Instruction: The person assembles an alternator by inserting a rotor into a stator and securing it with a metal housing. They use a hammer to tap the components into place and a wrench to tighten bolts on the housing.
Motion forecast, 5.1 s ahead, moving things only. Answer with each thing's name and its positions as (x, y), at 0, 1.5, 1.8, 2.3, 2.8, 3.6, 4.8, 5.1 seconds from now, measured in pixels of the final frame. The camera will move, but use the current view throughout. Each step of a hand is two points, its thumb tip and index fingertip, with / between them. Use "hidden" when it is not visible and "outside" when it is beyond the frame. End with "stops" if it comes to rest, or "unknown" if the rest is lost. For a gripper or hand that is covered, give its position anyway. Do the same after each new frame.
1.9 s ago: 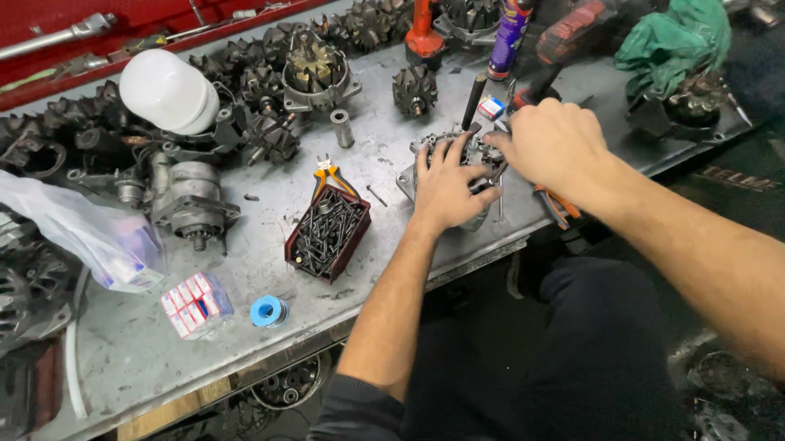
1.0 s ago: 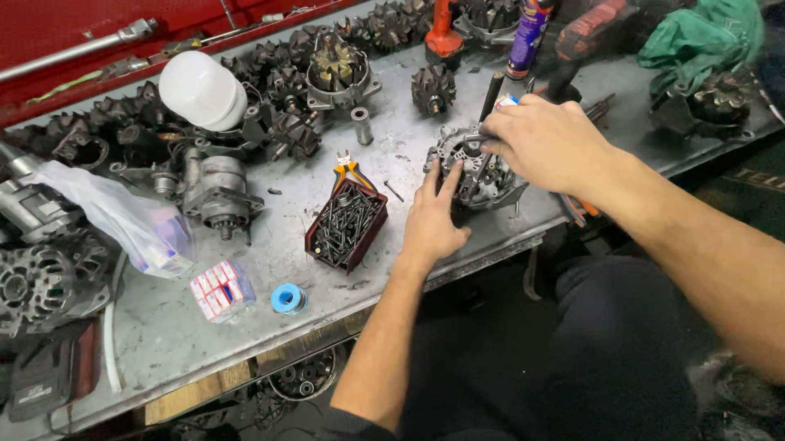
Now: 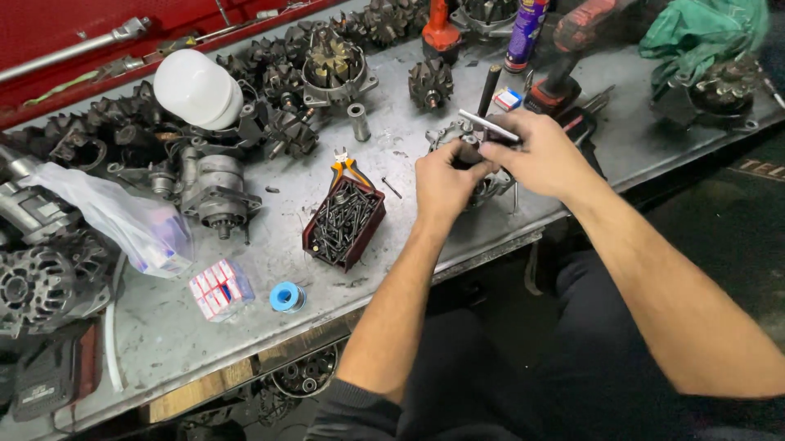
metal T-handle socket wrench: (486, 132) (482, 147) (480, 155) (487, 151) (487, 143) (491, 151) (513, 148) (524, 138)
left hand: (494, 167)/(476, 165) (494, 163)/(487, 149) (499, 168)/(484, 152) (499, 166)/(487, 155) (495, 164)/(480, 151) (490, 169)/(476, 146) (460, 222)/(432, 168) (459, 231)/(437, 177)
right hand: (480, 155)/(483, 136) (479, 180)/(476, 173) (486, 174)/(484, 166) (485, 176)/(486, 177) (484, 169)/(481, 166) (480, 172)/(484, 173) (486, 176)/(507, 167) (501, 165)/(513, 158)

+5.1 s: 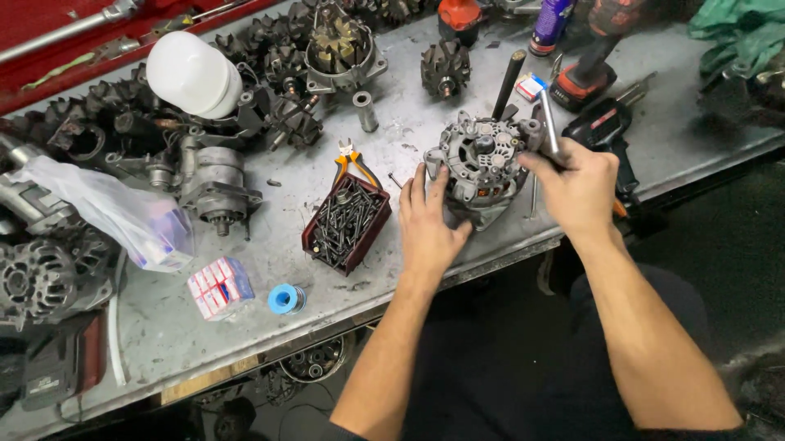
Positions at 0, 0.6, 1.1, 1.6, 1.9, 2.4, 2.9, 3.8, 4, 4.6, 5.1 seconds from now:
metal T-handle socket wrench: (546, 130) (545, 119) (522, 131) (499, 135) (511, 140) (495, 139) (489, 139) (496, 133) (498, 132) (502, 133) (519, 125)
silver alternator with vented housing: (478, 167) (477, 162) (471, 159) (468, 158) (472, 160) (475, 155) (473, 156) (473, 152) stops
left hand: (469, 228)/(446, 170) (472, 231)/(450, 174) (478, 241)/(458, 188) (484, 229)/(475, 201) (478, 181)/(477, 167) (499, 172)/(481, 152) (502, 166)/(482, 151) (509, 159)/(483, 141) (501, 162)/(482, 142) (490, 195)/(454, 123) (486, 204)/(456, 132)
right hand: (518, 160)/(531, 152) (520, 149)/(537, 143) (487, 161)/(490, 149) (474, 165)/(485, 157) (477, 169)/(486, 163) (494, 168)/(496, 168) (489, 166)/(494, 171) (491, 160)/(488, 151) (491, 160)/(492, 154) (468, 159)/(476, 156) (498, 156)/(507, 157)

